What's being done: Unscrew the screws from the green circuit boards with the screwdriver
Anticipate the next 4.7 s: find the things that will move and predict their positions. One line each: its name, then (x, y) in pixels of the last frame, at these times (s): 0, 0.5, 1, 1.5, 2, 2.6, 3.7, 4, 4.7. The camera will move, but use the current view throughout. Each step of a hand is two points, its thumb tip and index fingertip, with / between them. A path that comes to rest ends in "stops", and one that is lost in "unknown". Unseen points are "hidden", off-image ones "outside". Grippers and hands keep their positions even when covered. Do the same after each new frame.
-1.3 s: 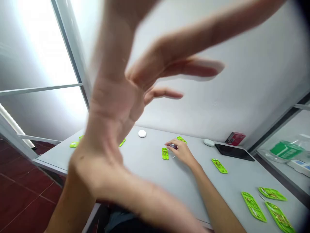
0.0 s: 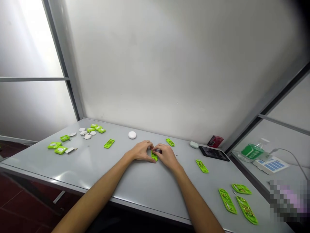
small screwdriver: (157, 151) (157, 151) (164, 148) (161, 145) (159, 144) stops
right hand: (156, 152)/(152, 152) (154, 152)/(151, 153) (162, 138)/(158, 142) (158, 141)/(155, 143) (158, 140)/(153, 142) (158, 140)/(154, 143) (158, 140)/(154, 143) (158, 140)/(154, 143) (156, 141)/(155, 135)

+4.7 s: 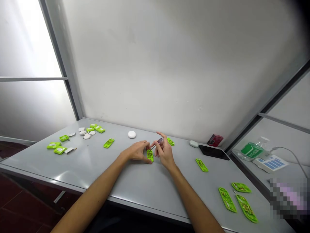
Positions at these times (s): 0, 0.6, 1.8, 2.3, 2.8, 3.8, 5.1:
small screwdriver: (156, 144) (156, 144) (160, 141) (167, 143) (167, 143) (160, 142) (162, 143)
left hand: (152, 164)/(148, 152) (152, 164)/(149, 152) (152, 163)/(152, 147) (152, 153)/(151, 150) (152, 152)/(151, 150) (150, 158)/(151, 151) (150, 158)/(151, 152)
right hand: (156, 141)/(155, 134) (156, 142)/(155, 134) (164, 136)/(161, 138) (167, 136)/(168, 141) (167, 137)/(168, 141) (164, 136)/(162, 140) (165, 136)/(163, 140)

